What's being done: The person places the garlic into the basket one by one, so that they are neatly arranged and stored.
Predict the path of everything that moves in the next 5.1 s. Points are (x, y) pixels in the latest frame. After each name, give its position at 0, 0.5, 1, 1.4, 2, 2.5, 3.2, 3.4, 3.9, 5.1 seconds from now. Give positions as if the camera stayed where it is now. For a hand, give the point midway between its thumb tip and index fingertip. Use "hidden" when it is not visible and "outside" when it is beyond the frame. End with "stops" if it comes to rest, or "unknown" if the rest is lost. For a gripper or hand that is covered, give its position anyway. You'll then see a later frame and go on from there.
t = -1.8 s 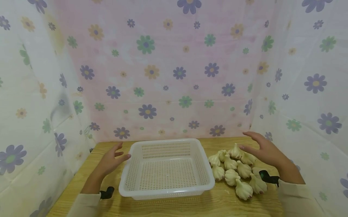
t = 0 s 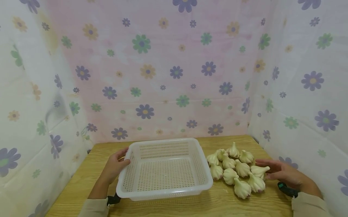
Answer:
white garlic bulb: (259, 172) (258, 171) (258, 170) (258, 168) (255, 160) (244, 154) (226, 145) (219, 143) (205, 142) (169, 155)
right hand: (266, 168) (263, 170) (264, 168) (266, 165) (260, 157) (250, 151) (231, 142) (224, 141) (209, 140) (172, 153)

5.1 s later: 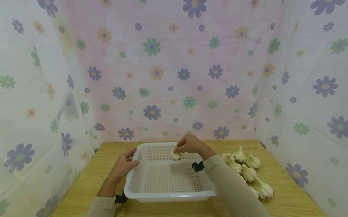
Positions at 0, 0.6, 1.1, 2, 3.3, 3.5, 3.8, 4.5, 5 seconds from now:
white garlic bulb: (176, 155) (170, 158) (161, 161) (152, 162) stops
right hand: (179, 153) (171, 156) (163, 159) (156, 160) (156, 164) (157, 163) (156, 162) (157, 159) (157, 154)

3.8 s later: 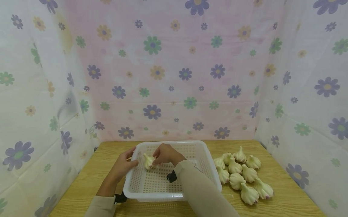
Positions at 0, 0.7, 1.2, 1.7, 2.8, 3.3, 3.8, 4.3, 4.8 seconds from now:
right hand: (156, 162) (157, 159) (156, 153) (169, 149) (213, 148) (236, 147) (255, 145) (262, 150) (262, 156)

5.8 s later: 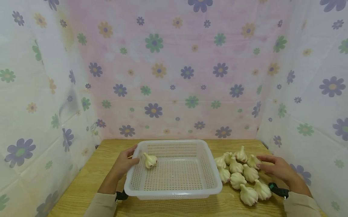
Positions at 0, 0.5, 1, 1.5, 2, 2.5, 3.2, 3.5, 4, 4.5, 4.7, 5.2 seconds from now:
white garlic bulb: (254, 162) (256, 163) (257, 164) (258, 162) (257, 156) (254, 150) (245, 146) (236, 144) (225, 141) (213, 139) (207, 140) (195, 143)
right hand: (262, 162) (264, 163) (265, 163) (264, 161) (264, 155) (260, 148) (253, 145) (245, 143) (233, 139) (220, 138) (214, 139) (200, 142)

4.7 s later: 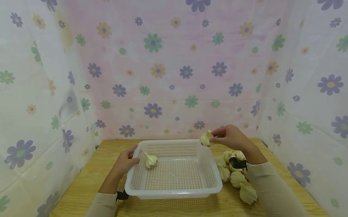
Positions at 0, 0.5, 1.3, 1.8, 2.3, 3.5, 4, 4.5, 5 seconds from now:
white garlic bulb: (207, 139) (195, 142) (179, 147) (173, 151) (170, 155) (163, 158) stops
right hand: (214, 138) (200, 141) (184, 146) (177, 150) (174, 154) (168, 159) stops

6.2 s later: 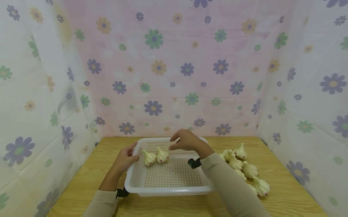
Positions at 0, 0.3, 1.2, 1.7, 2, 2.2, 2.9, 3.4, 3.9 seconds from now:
right hand: (173, 146) (181, 144) (224, 143) (248, 148) (262, 151) (269, 154) (263, 164) (257, 166) (257, 166)

